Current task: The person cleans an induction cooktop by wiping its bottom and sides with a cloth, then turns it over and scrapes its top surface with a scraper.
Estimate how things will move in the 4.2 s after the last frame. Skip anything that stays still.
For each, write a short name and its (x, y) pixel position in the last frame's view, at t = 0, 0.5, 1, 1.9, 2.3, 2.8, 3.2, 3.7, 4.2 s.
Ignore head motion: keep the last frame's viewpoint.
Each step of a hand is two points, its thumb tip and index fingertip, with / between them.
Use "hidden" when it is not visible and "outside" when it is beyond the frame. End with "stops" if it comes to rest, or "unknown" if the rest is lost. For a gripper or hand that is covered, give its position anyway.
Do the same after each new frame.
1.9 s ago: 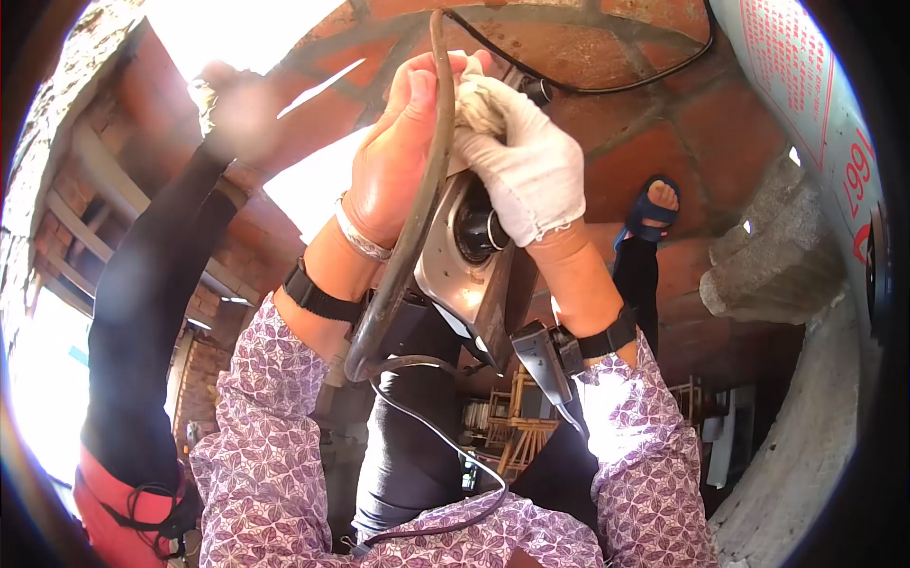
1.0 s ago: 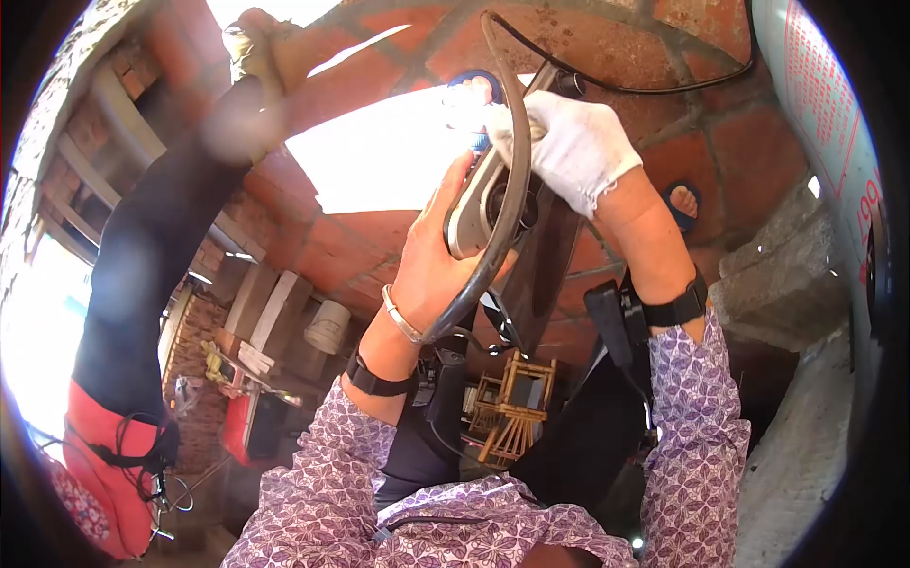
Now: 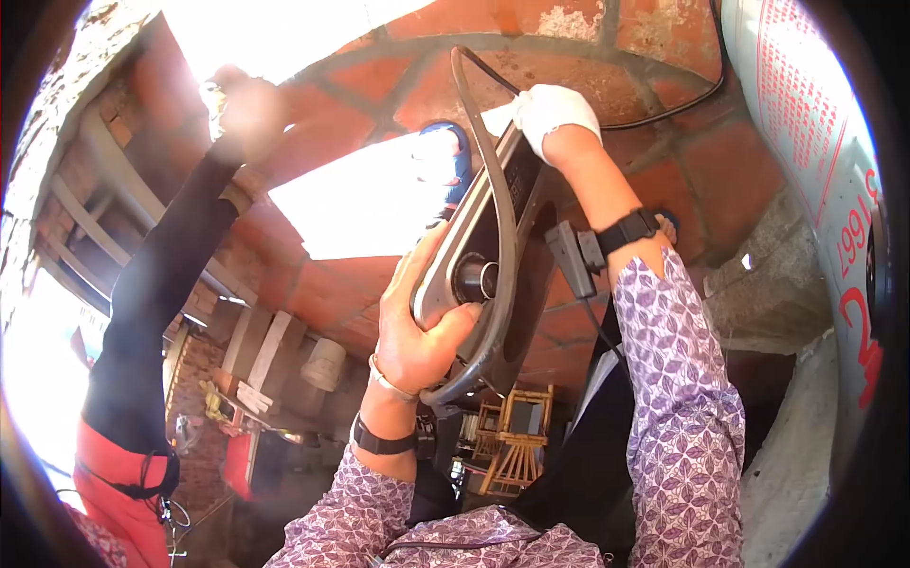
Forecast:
silver and black induction cooktop: (505, 248) (467, 277) (490, 262) (496, 272) (507, 268) (516, 262) (506, 248) (485, 249) (464, 272)
off-white cloth: (522, 108) (495, 163) (440, 312) (536, 218) (541, 192) (562, 146) (531, 105) (497, 131) (430, 210)
left hand: (464, 307)/(447, 227) (464, 292)/(434, 226) (389, 292)/(430, 226) (432, 268)/(428, 232) (422, 269)/(419, 234) (451, 286)/(437, 238) (460, 303)/(440, 245) (455, 299)/(438, 241) (448, 298)/(433, 240)
right hand: (523, 100)/(528, 114) (490, 159)/(489, 161) (438, 345)/(429, 321) (520, 220)/(517, 221) (540, 169)/(534, 181) (557, 122)/(546, 144) (514, 94)/(532, 109) (486, 124)/(472, 121) (458, 218)/(428, 209)

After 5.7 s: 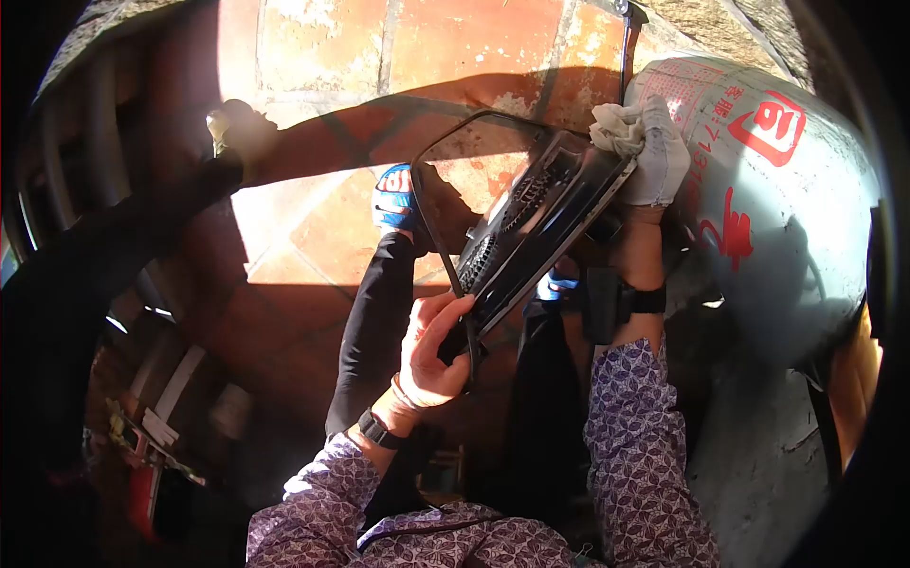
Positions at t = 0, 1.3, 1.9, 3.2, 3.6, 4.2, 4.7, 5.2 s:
silver and black induction cooktop: (540, 234) (489, 257) (476, 280) (461, 269) (454, 236) (444, 220) (430, 221) (441, 210)
off-white cloth: (616, 128) hidden hidden hidden hidden (474, 131) (464, 105) (491, 119)
left hand: (459, 348)/(466, 296) (530, 277)/(513, 221) (538, 271)/(501, 225) (503, 305)/(456, 246) (466, 304)/(428, 253) (440, 295)/(395, 256) (435, 288)/(396, 251) (429, 292)/(389, 255)
right hand: (662, 96)/(619, 102) (571, 228)/(558, 191) unknown

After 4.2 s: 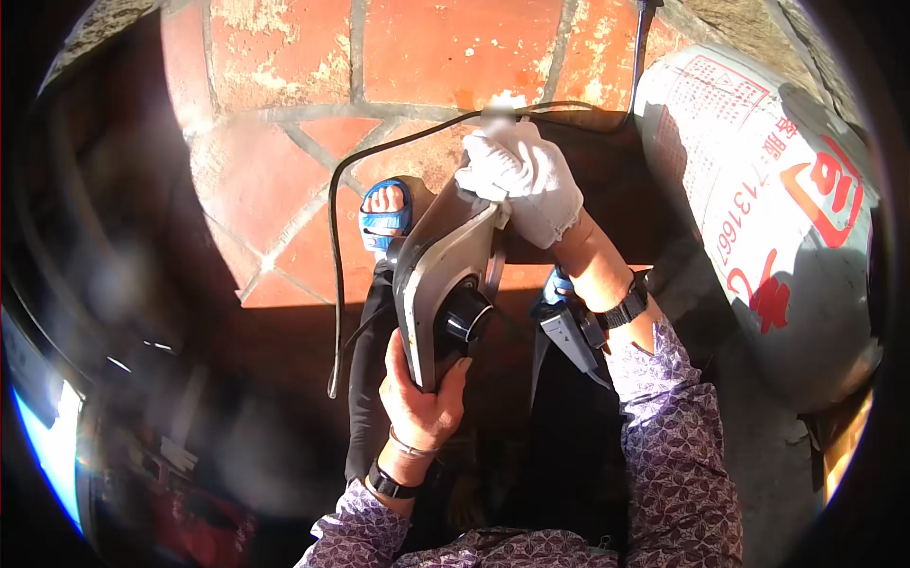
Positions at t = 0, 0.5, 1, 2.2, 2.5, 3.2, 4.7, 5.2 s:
silver and black induction cooktop: (455, 270) (439, 275) (449, 255) (449, 243) (445, 244) (435, 257) (417, 336) (377, 297)
off-white cloth: (486, 168) (478, 145) (499, 133) (515, 140) (527, 134) (464, 172) hidden hidden
left hand: (459, 359)/(403, 320) (453, 356)/(404, 317) (447, 357)/(396, 319) (437, 350)/(398, 314) (431, 351)/(396, 317) (438, 351)/(403, 316) (457, 350)/(399, 299) (403, 353)/(354, 303)
right hand: (468, 180)/(460, 149) (447, 160)/(467, 187) (500, 123)/(493, 127) (513, 143)/(527, 106) (521, 127)/(528, 109) (473, 175)/(466, 117) (498, 112)/(506, 120) (538, 144)/(543, 148)

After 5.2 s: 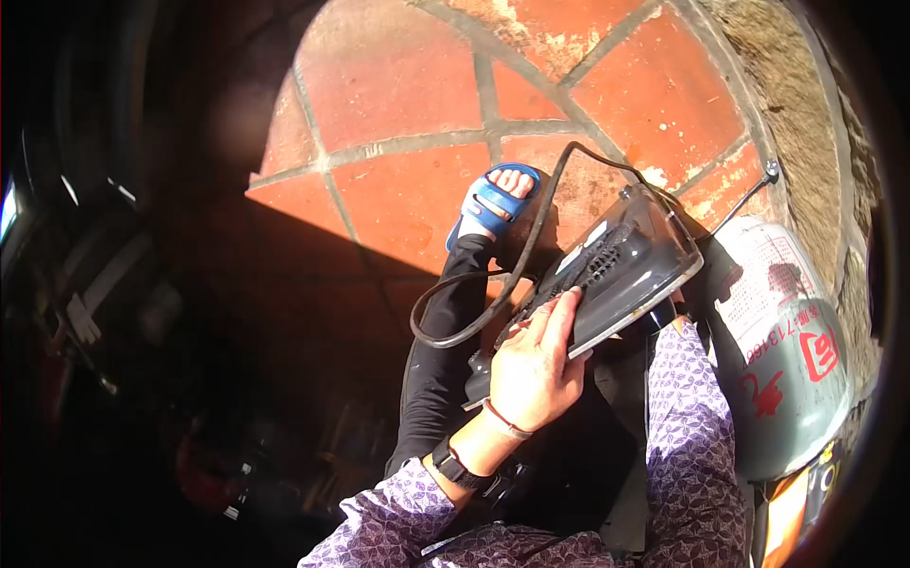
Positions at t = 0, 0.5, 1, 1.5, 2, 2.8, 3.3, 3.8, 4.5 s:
silver and black induction cooktop: (597, 291) (617, 269) (616, 268) (659, 293) (653, 311) (640, 314) (646, 314) (633, 328) (575, 288)
off-white cloth: hidden (579, 287) (696, 233) (668, 213) (701, 285) (708, 312) (653, 204) (659, 214) (649, 256)
left hand: (581, 350)/(574, 286) (581, 339)/(569, 294) (588, 346)/(570, 295) (607, 385)/(612, 334) (599, 406)/(622, 358) (591, 403)/(607, 365) (587, 407)/(605, 369) (562, 423)/(586, 392) (533, 341)/(518, 306)
right hand: (651, 220)/(646, 222) (590, 266)/(576, 276) (701, 246)/(703, 226) (672, 208)/(669, 210) (715, 285)/(717, 280) (761, 320)/(709, 293) (656, 198)/(653, 181) (663, 208)/(651, 205) (661, 243)/(644, 241)

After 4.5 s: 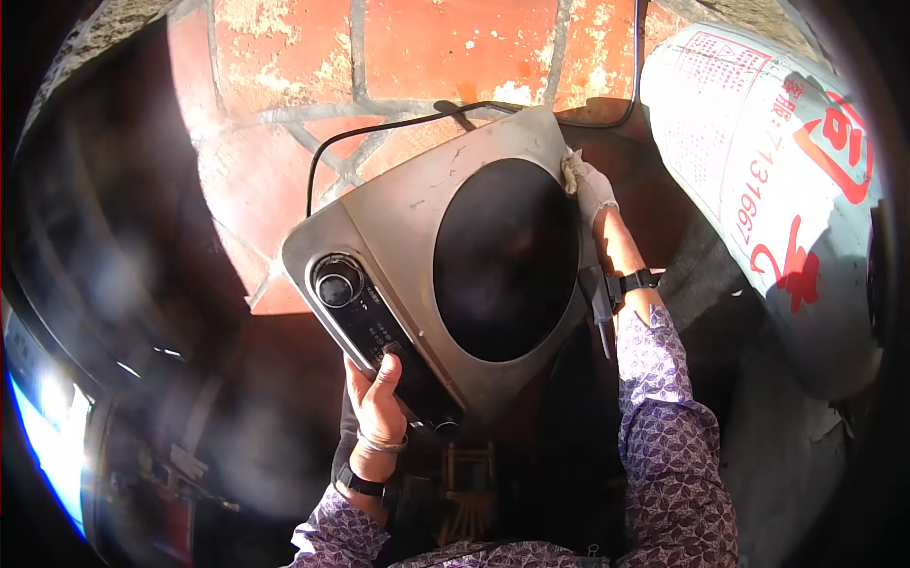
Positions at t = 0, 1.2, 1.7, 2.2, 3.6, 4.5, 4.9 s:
silver and black induction cooktop: (455, 270) (491, 261) (494, 251) (499, 242) (459, 248) (467, 248) (447, 258)
off-white cloth: (570, 173) (620, 254) (620, 266) (622, 243) (562, 258) (618, 252) (665, 216)
left hand: (393, 352)/(369, 325) (376, 281)/(383, 277) (354, 284)/(379, 282) (346, 291)/(364, 276) (355, 323)/(388, 290) (365, 313)/(371, 292) (354, 350)/(360, 322)
right hand: (571, 151)/(557, 161) (612, 236)/(609, 236) (634, 253)/(619, 240) (645, 238)/(633, 215) (553, 270)/(557, 268) (602, 225)/(605, 225) (673, 235)/(668, 214)

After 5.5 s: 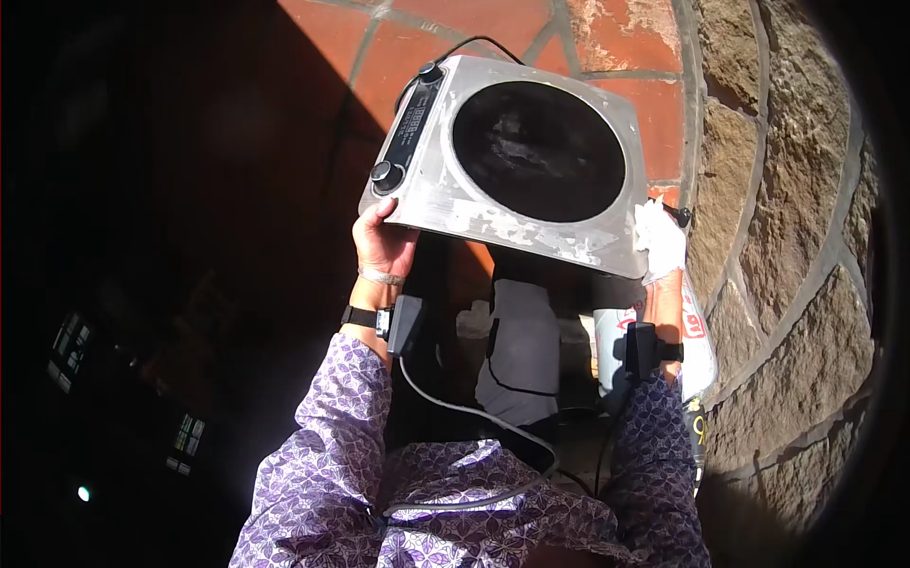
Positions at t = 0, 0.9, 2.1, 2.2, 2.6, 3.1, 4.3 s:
silver and black induction cooktop: (512, 159) (489, 173) (475, 167) (478, 167) (478, 170) (497, 168) (507, 173)
off-white cloth: (647, 224) (626, 205) (488, 264) (485, 264) (485, 260) (463, 251) (518, 241)
left hand: (386, 193)/(398, 178) (403, 213)/(414, 206) stops
right hand: (655, 212)/(651, 198) (625, 188)/(618, 183) (487, 255)/(486, 225) (483, 253)/(484, 222) (482, 253)/(483, 226) (461, 251)/(470, 226) (516, 247)/(534, 211)

